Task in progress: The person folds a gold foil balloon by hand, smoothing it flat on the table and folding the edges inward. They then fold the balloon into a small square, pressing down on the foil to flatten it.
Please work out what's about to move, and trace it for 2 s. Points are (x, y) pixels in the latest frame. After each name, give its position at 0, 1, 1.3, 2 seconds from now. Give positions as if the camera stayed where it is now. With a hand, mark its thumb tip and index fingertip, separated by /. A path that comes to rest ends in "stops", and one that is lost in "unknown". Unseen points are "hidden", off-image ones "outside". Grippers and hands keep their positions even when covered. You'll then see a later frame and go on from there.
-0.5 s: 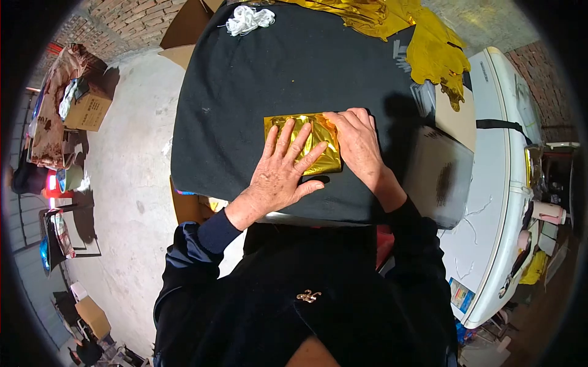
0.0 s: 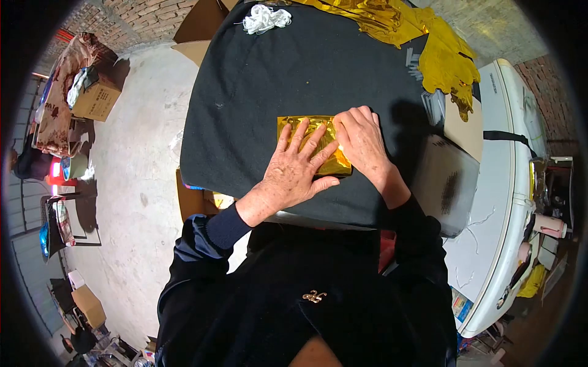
left hand: (338, 183)/(337, 143) (330, 172)/(330, 134) (315, 160)/(314, 125) (309, 140)/(314, 110)
right hand: (339, 127)/(338, 122) (303, 147)/(318, 110) (302, 146)/(317, 109) (301, 142)/(320, 108)

